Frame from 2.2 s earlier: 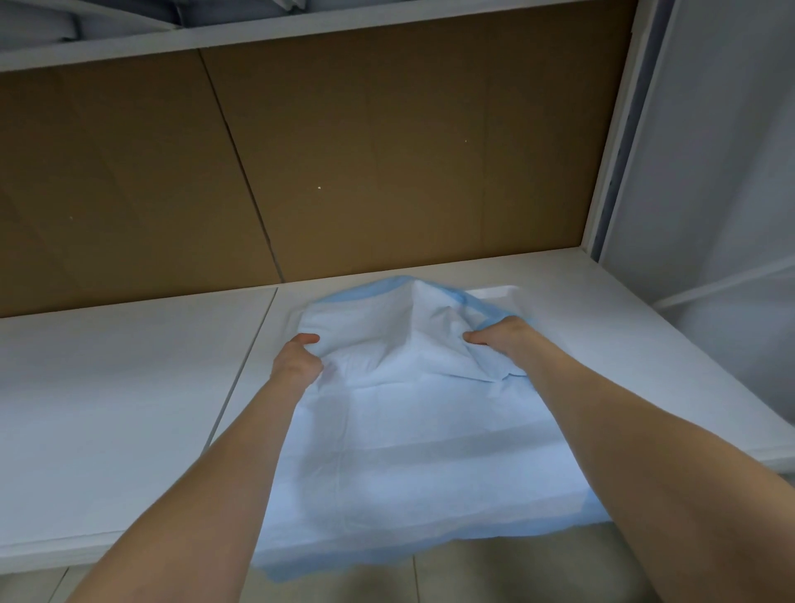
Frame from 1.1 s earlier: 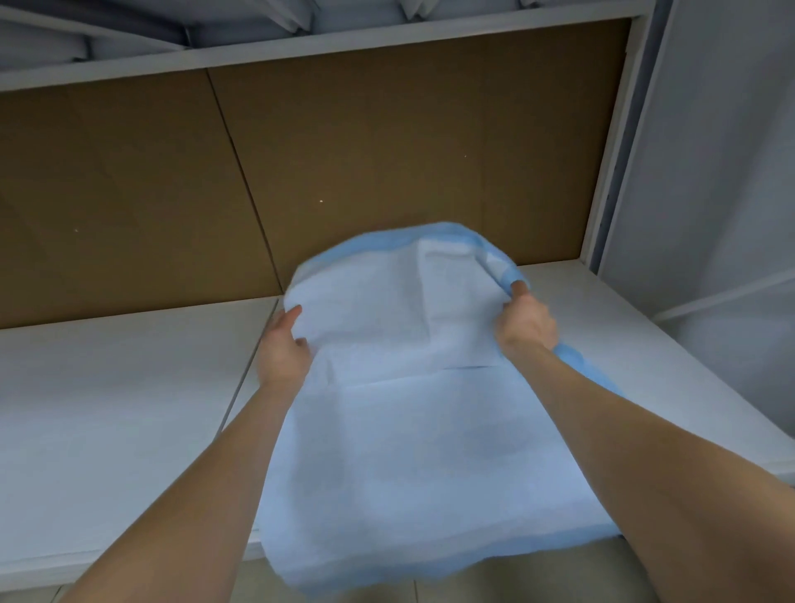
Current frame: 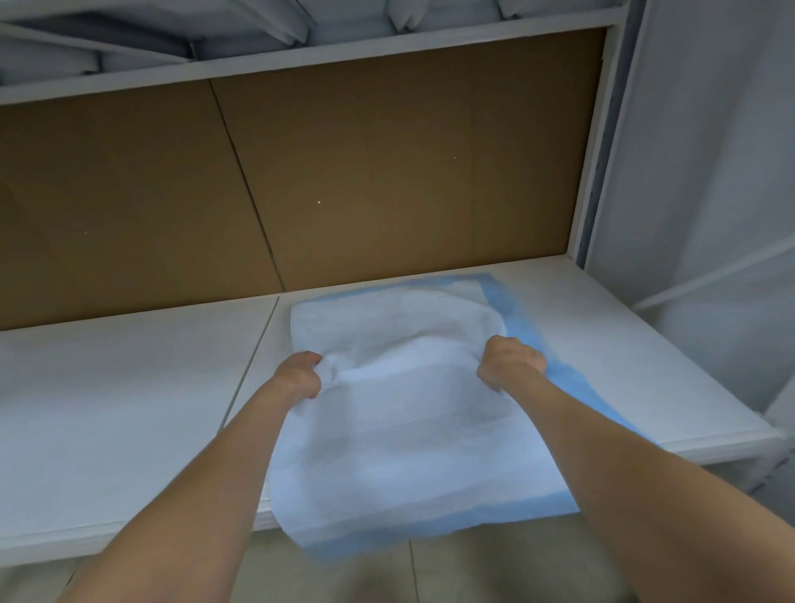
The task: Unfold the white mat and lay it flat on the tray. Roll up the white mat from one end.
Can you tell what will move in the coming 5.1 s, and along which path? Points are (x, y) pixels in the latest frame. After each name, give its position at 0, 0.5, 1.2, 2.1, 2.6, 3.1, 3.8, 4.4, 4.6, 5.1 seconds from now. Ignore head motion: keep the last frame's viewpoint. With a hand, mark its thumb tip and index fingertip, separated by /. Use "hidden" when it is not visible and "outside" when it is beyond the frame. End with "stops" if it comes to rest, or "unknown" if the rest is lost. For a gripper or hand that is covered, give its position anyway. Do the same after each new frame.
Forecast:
white mat with blue border: (416, 400) (411, 404) (409, 398) (407, 403) (402, 402) (401, 404) (401, 407) (405, 400) (408, 419) (411, 411)
left hand: (306, 387)/(314, 358) (286, 385)/(293, 363) (296, 378)/(296, 353) (265, 403)/(266, 386) (255, 405)/(253, 388) (264, 407)/(261, 384) (264, 411)/(269, 419) (280, 366)/(276, 360) (278, 377)/(280, 384) (347, 335)/(356, 314)
right hand: (498, 368)/(494, 361) (493, 367)/(506, 352) (505, 347)/(509, 327) (509, 369)/(507, 359) (488, 377)/(492, 368) (499, 379)/(500, 368) (523, 375)/(528, 349) (523, 343)/(532, 323) (529, 356)/(548, 333) (446, 325)/(450, 309)

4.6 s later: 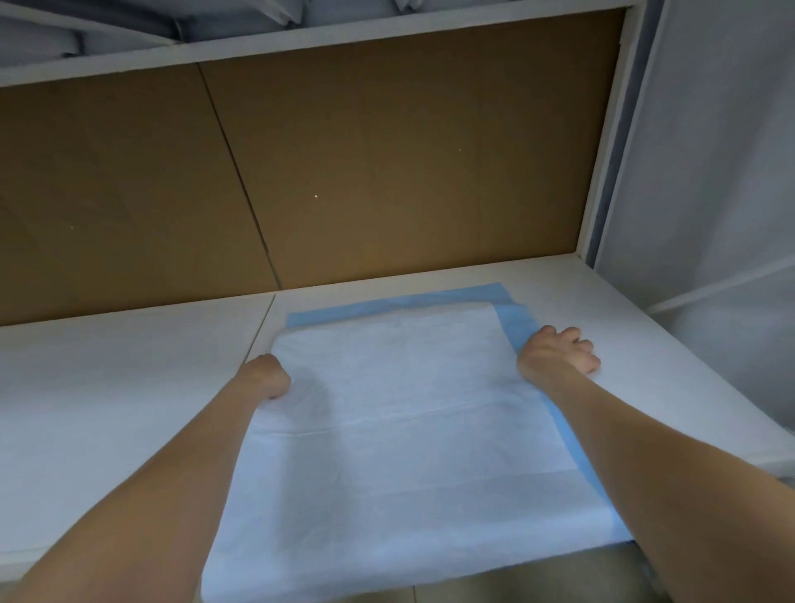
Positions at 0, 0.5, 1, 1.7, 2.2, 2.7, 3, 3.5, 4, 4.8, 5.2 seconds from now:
white mat with blue border: (407, 429) (411, 418) (411, 414) (404, 414) (410, 415) (395, 410) (386, 412) (385, 417) (372, 411) (406, 406) (411, 406)
left hand: (270, 382)/(272, 390) (344, 337)/(354, 315) (348, 331)/(349, 320) (336, 294)/(304, 300) (295, 290)/(291, 300) (279, 292)/(272, 302) (263, 294)/(254, 305) (263, 302)/(242, 315) (249, 298)/(236, 325) (283, 333)/(278, 318) (328, 336)/(325, 325)
right hand: (537, 362)/(557, 338) (449, 328)/(453, 310) (456, 316)/(454, 305) (463, 274)/(467, 275) (466, 270)/(468, 272) (495, 252)/(532, 253) (491, 279)/(497, 284) (488, 260)/(518, 268) (522, 244)/(488, 279) (518, 310)/(522, 292) (453, 324)/(466, 309)

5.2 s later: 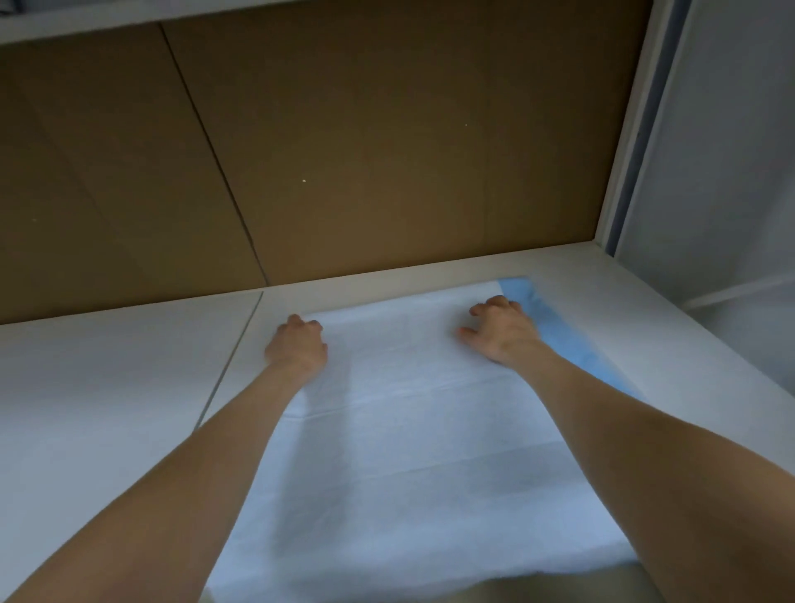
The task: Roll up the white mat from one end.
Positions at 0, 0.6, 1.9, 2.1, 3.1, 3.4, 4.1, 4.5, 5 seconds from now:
white mat with blue border: (412, 416) (422, 402) (425, 417) (424, 423) (430, 428) (430, 427) (433, 436) (429, 424) (428, 370)
left hand: (317, 339)/(314, 325) (356, 320)/(345, 306) (344, 403)/(325, 374) (328, 421)/(313, 404) (352, 453)/(353, 429) (342, 444)/(353, 417) (338, 454)/(347, 424) (342, 447)/(347, 424) (337, 388)/(334, 369)
right hand: (459, 323)/(474, 306) (440, 316)/(462, 293) (482, 378)/(501, 354) (483, 407)/(508, 379) (501, 447)/(508, 416) (500, 442)/(514, 408) (541, 443)/(541, 412) (528, 427)/(512, 409) (536, 354)/(513, 330)

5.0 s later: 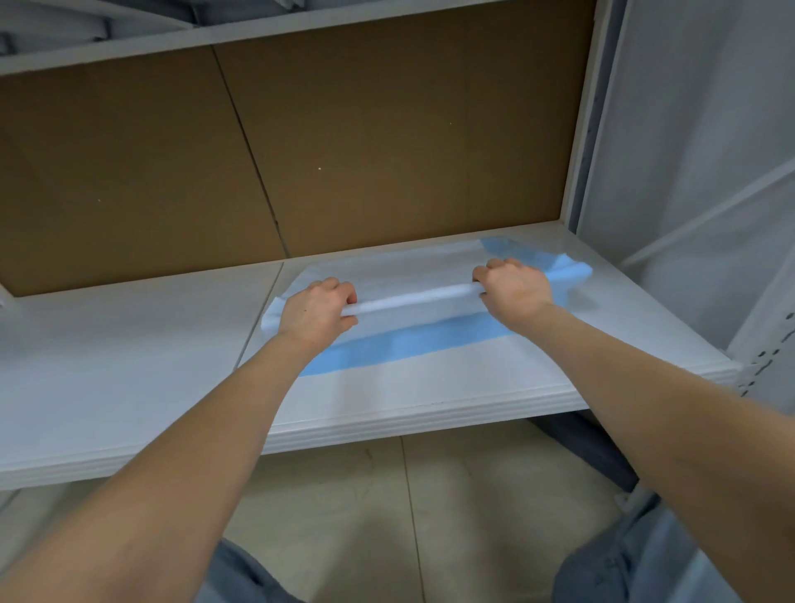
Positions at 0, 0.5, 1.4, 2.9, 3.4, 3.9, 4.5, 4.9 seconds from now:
white mat with blue border: (416, 298) (418, 259) (419, 308) (418, 312) (417, 314) stops
left hand: (353, 309)/(350, 298) (303, 275)/(314, 263) (325, 375)/(335, 357) (344, 343)/(338, 312) (367, 347)/(339, 322) (392, 341)/(376, 314) (398, 313)/(390, 293) (370, 305)/(350, 294)
right hand: (493, 286)/(478, 272) (513, 251)/(499, 231) (521, 355)/(510, 337) (447, 320)/(455, 293) (449, 326)/(466, 302) (430, 335)/(439, 307) (412, 311)/(422, 288) (448, 291)/(465, 277)

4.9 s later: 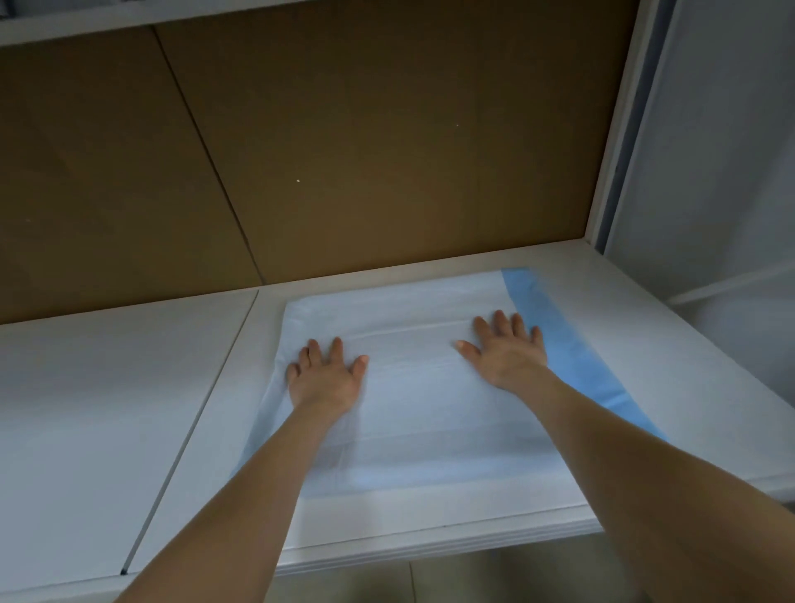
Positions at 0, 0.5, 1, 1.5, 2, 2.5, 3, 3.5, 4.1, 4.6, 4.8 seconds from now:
left hand: (359, 356)/(335, 339) (373, 336)/(353, 313) (375, 322)/(359, 301) (364, 320)/(341, 302) (373, 319)/(351, 300) (363, 319)/(345, 301) (387, 325)/(377, 305) (367, 328)/(347, 309) (326, 326)/(297, 307) (370, 318)/(353, 295) (402, 316)/(384, 293)
right hand: (458, 340)/(478, 317) (418, 327)/(431, 302) (408, 320)/(419, 296) (459, 301)/(477, 287) (442, 304)/(461, 284) (450, 304)/(466, 286) (425, 316)/(436, 295) (453, 314)/(472, 292) (458, 310)/(480, 286) (433, 318)/(452, 288) (425, 315)/(444, 285)

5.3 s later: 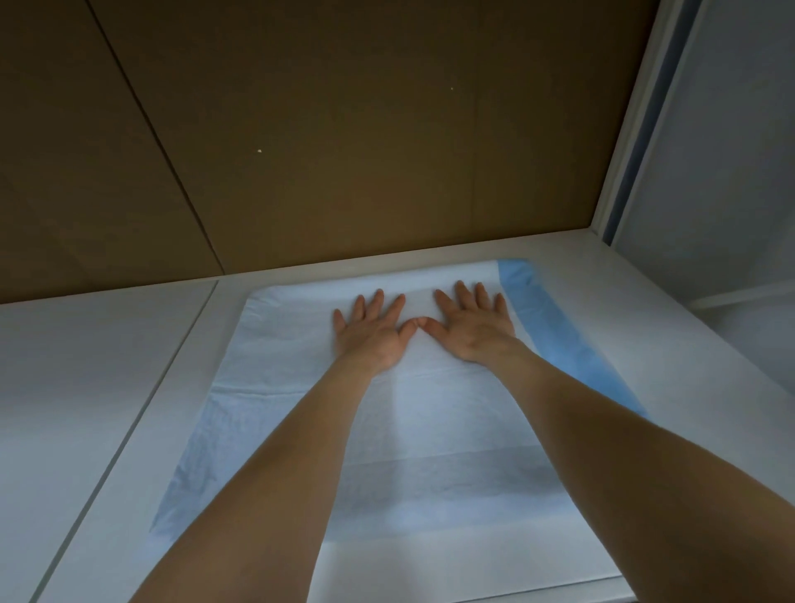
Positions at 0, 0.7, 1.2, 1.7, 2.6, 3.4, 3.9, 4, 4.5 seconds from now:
left hand: (414, 318)/(399, 293) (360, 323)/(343, 298) (346, 329)/(333, 302) (377, 357)/(358, 324) (317, 370)/(301, 342) (475, 359)/(463, 326) (455, 376)/(445, 338) (419, 380)/(409, 341) (316, 416)/(303, 374)
right hand: (420, 316)/(439, 287) (441, 309)/(464, 285) (424, 316)/(447, 286) (389, 360)/(403, 321) (402, 370)/(414, 332) (484, 352)/(498, 318) (489, 351)/(506, 313) (456, 359)/(473, 315) (340, 428)/(366, 369)

